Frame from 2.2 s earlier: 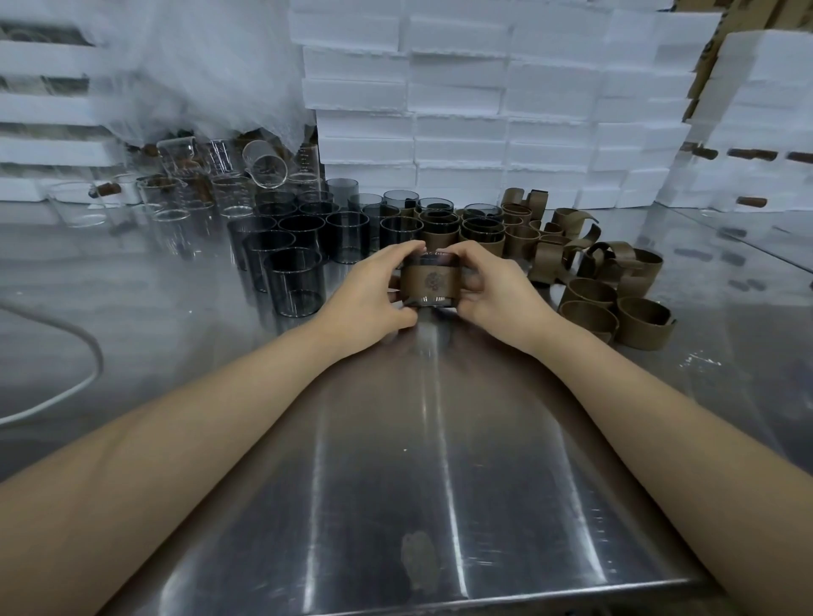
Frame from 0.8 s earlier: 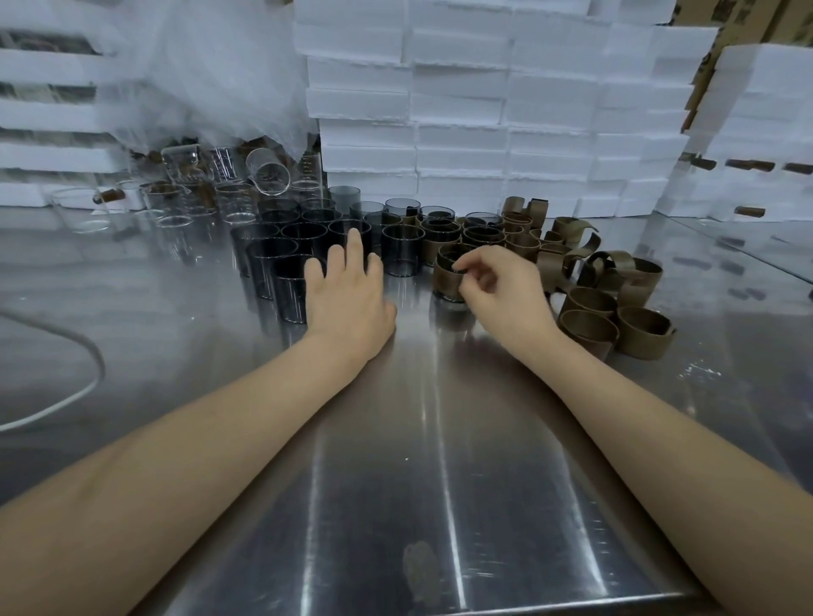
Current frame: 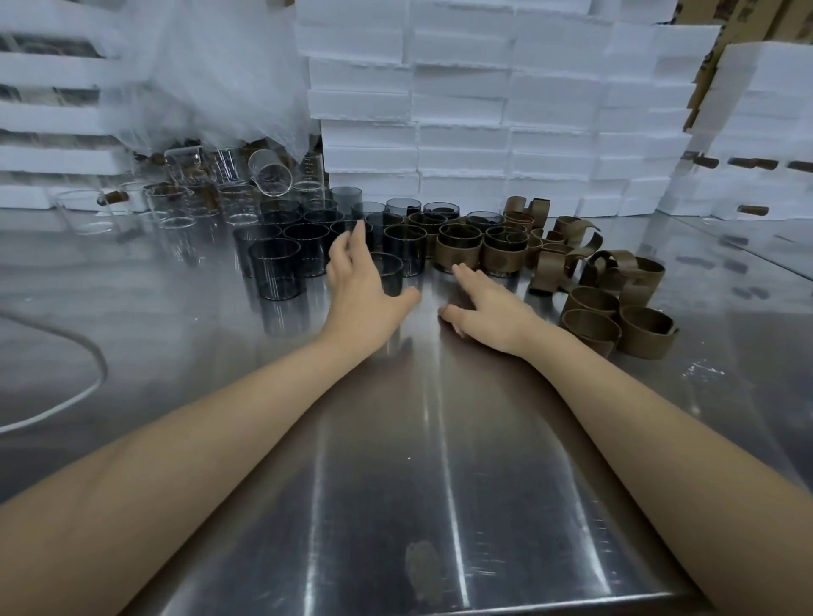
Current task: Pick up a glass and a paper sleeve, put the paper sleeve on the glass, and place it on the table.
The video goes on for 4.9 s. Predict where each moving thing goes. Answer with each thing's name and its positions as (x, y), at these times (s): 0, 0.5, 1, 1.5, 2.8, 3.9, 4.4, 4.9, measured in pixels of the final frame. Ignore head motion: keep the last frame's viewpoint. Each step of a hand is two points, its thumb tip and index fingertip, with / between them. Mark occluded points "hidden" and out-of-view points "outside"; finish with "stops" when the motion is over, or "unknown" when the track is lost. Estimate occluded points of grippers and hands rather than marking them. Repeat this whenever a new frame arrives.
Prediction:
smoky gray glass: (382, 277) (430, 279) (440, 281) (445, 280) (420, 299) (442, 278) (434, 278) (431, 285)
left hand: (415, 287)/(360, 220) (449, 313)/(434, 253) (446, 313)/(442, 246) (436, 294)/(434, 250) (458, 298)/(417, 266) (409, 252)/(436, 248) (453, 305)/(444, 239) (419, 255)/(437, 253)
right hand: (440, 306)/(451, 262) (427, 320)/(430, 255) (436, 315)/(436, 250) (436, 322)/(437, 255) (441, 309)/(411, 255) (435, 319)/(432, 257) (452, 252)/(404, 283) (445, 265)/(408, 295)

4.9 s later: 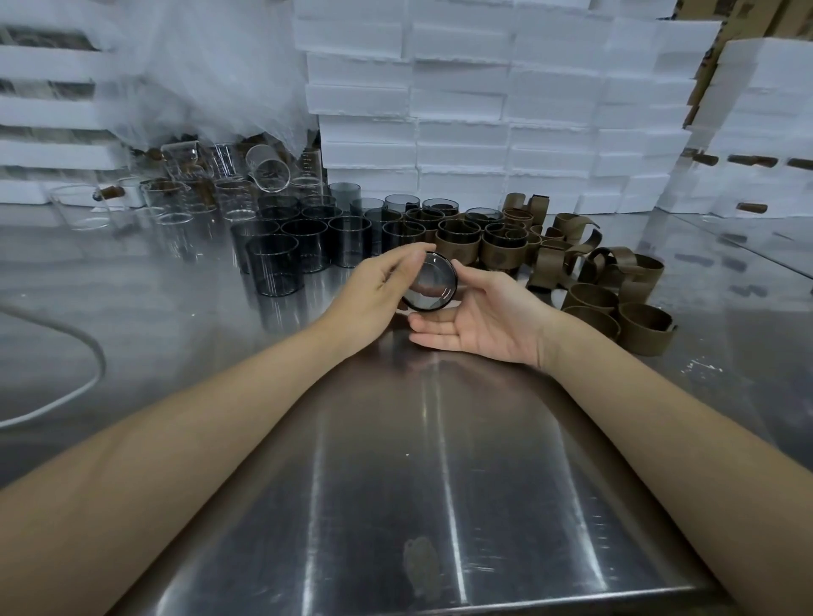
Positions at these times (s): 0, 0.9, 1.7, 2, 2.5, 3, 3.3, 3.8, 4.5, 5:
smoky gray glass: (429, 281) (421, 284) (415, 286) (421, 282) (428, 275) (463, 258) (452, 271) (433, 264) (438, 272) (416, 261)
left hand: (418, 251)/(436, 250) (418, 245)/(435, 265) (433, 255)/(434, 265) (419, 252)/(431, 254) (408, 240)/(437, 247) (446, 290)/(474, 251) (460, 285)/(444, 215) (460, 284)/(430, 230) (475, 289)/(467, 280) (439, 256)/(437, 257)
right hand: (443, 261)/(407, 292) (436, 263)/(406, 300) (433, 268)/(405, 299) (436, 265)/(411, 296) (425, 275)/(408, 290) (445, 287)/(472, 263) (436, 293)/(447, 266) (414, 316)/(447, 276) (450, 308)/(428, 272) (428, 319)/(435, 218)

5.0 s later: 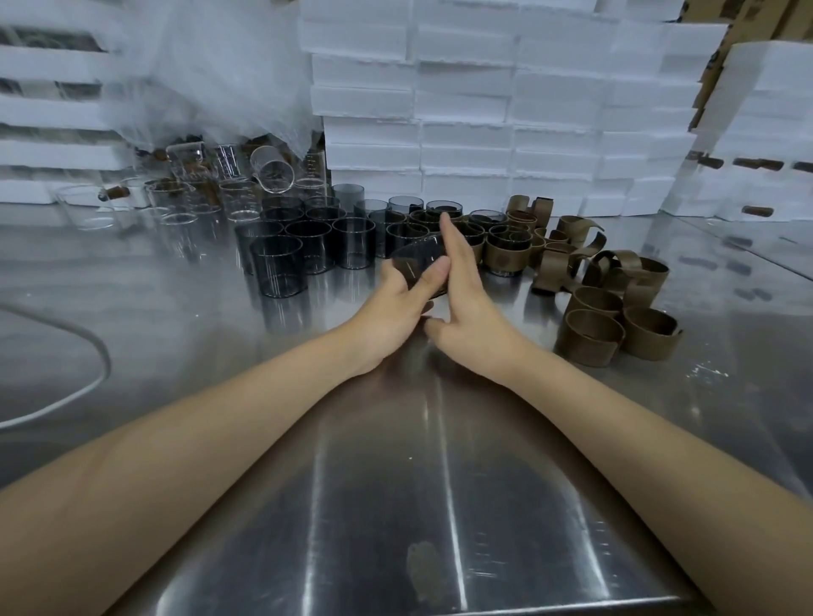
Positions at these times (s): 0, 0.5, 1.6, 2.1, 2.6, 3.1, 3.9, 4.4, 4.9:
smoky gray glass: (420, 263) (431, 263) (440, 273) (415, 268) (416, 275) (426, 277) (432, 281) stops
brown paper sleeve: (553, 268) (553, 268) (553, 268) (558, 264) (548, 263) (462, 237) (443, 259) (442, 275) (440, 277)
left hand: (443, 259)/(441, 259) (425, 242)/(420, 260) (465, 306)/(431, 223) (431, 261)/(397, 226) (427, 254)/(426, 243) (418, 260)/(434, 244) (435, 257)/(448, 252) (435, 288)/(437, 242) (422, 291)/(429, 248)
right hand: (432, 321)/(440, 221) (419, 307)/(424, 245) (444, 326)/(437, 274) (501, 275)/(533, 230) (504, 287)/(521, 261) (463, 256)/(478, 234) (438, 282)/(434, 221) (463, 273)/(436, 243) (461, 270)/(440, 246)

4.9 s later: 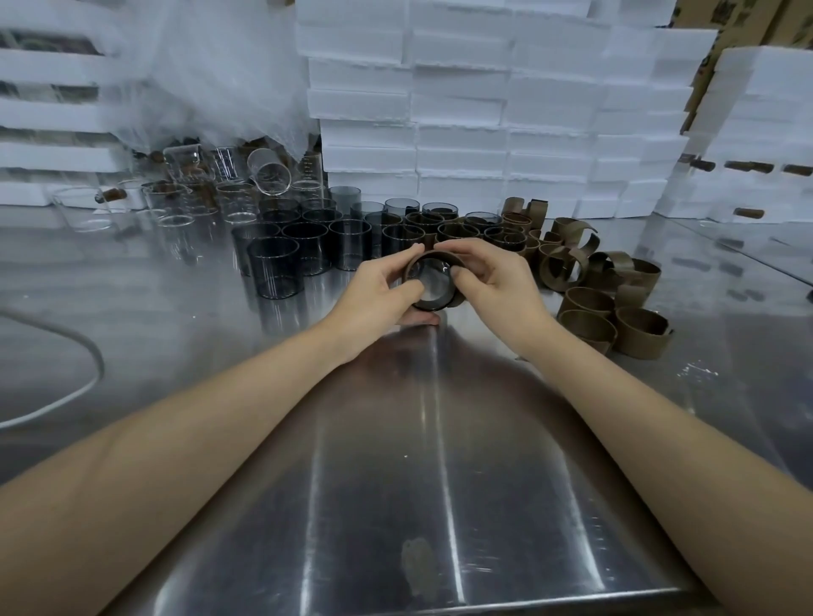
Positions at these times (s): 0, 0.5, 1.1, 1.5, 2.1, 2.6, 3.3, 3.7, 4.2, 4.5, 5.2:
smoky gray glass: (433, 282) (437, 277) (434, 272) (440, 269) (433, 276) (412, 281) (441, 281) (431, 271) (429, 271) (431, 276) (431, 278)
brown paper sleeve: (434, 278) (437, 274) (436, 267) (439, 279) (431, 287) (414, 293) (440, 270) (430, 272) stops
left hand: (417, 292)/(425, 249) (426, 284)/(434, 251) (431, 243)/(446, 254) (433, 247)/(444, 273) (391, 225)/(423, 285) (369, 241)/(401, 281) (450, 302)/(434, 249) (438, 310)/(423, 243) (438, 306)/(422, 240) (442, 309)/(426, 245) (441, 313)/(426, 250)
right hand: (455, 271)/(435, 247) (452, 256)/(445, 252) (438, 257)/(419, 254) (468, 228)/(422, 244) (452, 239)/(419, 254) (435, 253)/(408, 259) (465, 252)/(441, 240) (463, 268)/(434, 256) (455, 300)/(439, 241) (461, 300)/(442, 249) (454, 304)/(442, 259)

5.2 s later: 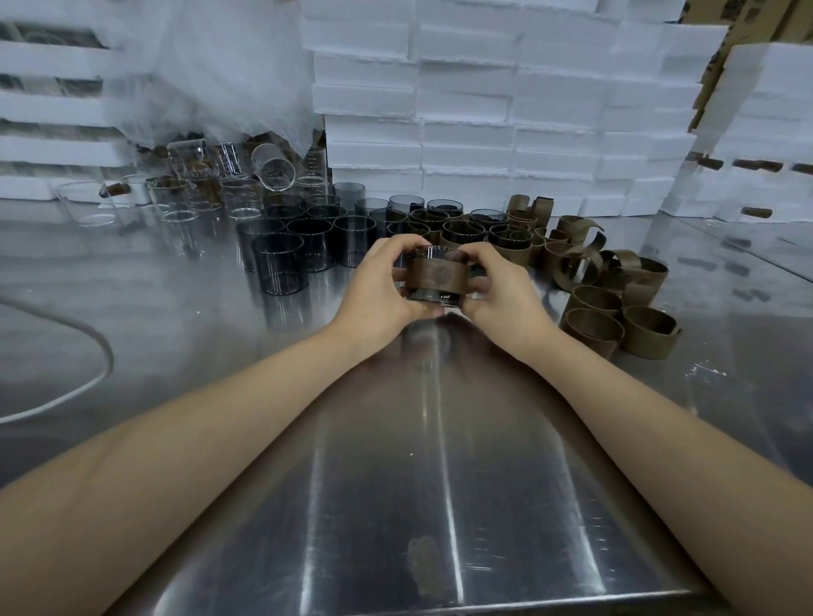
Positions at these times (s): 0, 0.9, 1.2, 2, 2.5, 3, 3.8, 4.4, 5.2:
smoky gray glass: (437, 276) (479, 278) (481, 265) (482, 246) stops
brown paper sleeve: (437, 276) (477, 283) (481, 269) (485, 255) stops
smoky gray glass: (280, 263) (280, 263) (291, 264) (436, 287) (438, 278) (438, 277) (445, 277) (447, 276) (439, 285)
left hand: (446, 310)/(432, 247) (351, 275)/(334, 205) (354, 280)/(344, 211) (446, 309)/(421, 284) (445, 308)/(442, 264) (447, 297)/(444, 265) (446, 299)/(436, 245) (431, 284)/(438, 248) (418, 259)/(428, 267)
right hand: (459, 302)/(448, 257) (467, 284)/(487, 238) (460, 279)/(450, 273) (473, 297)/(468, 261) (438, 310)/(439, 252) (439, 307)/(439, 252) (428, 312)/(436, 253) (426, 311)/(439, 254) (424, 322)/(428, 256)

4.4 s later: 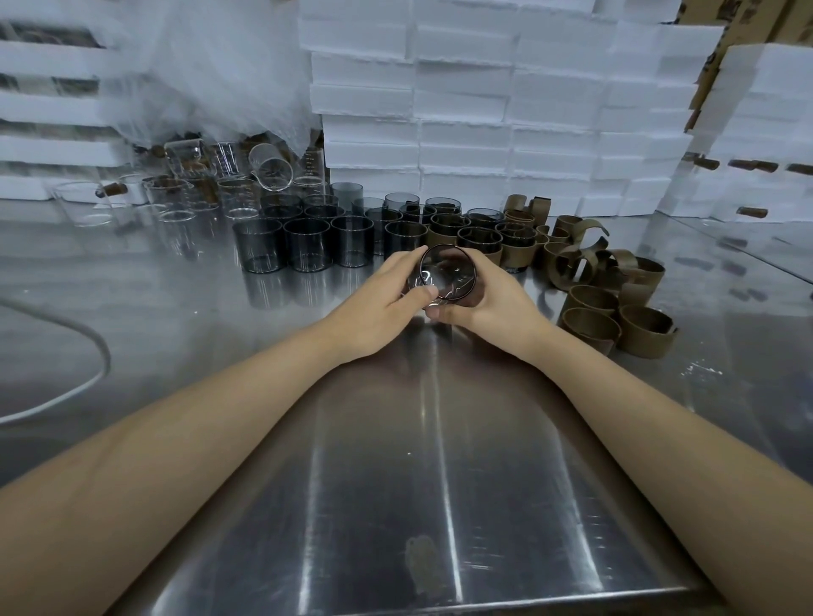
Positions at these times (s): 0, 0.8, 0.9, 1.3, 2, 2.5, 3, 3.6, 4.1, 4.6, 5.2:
smoky gray glass: (445, 276) (436, 285) (432, 291) (423, 298) (429, 283) (442, 276) (438, 270) (431, 278) (423, 283) (415, 280) (415, 283)
left hand: (428, 284)/(435, 248) (416, 258)/(425, 267) (419, 256)/(421, 270) (448, 274)/(413, 266) (452, 308)/(432, 257) (418, 265)/(445, 252) (448, 294)/(430, 218) (421, 254)/(435, 245) (453, 282)/(443, 259) (423, 240)/(432, 262) (403, 235)/(421, 268)
right hand: (424, 311)/(437, 254) (421, 322)/(425, 255) (423, 324)/(422, 257) (436, 316)/(411, 256) (425, 319)/(421, 255) (437, 320)/(433, 258) (458, 238)/(409, 271) (448, 253)/(405, 295) (444, 259)/(401, 297) (437, 271)/(398, 314) (435, 262)/(401, 300)

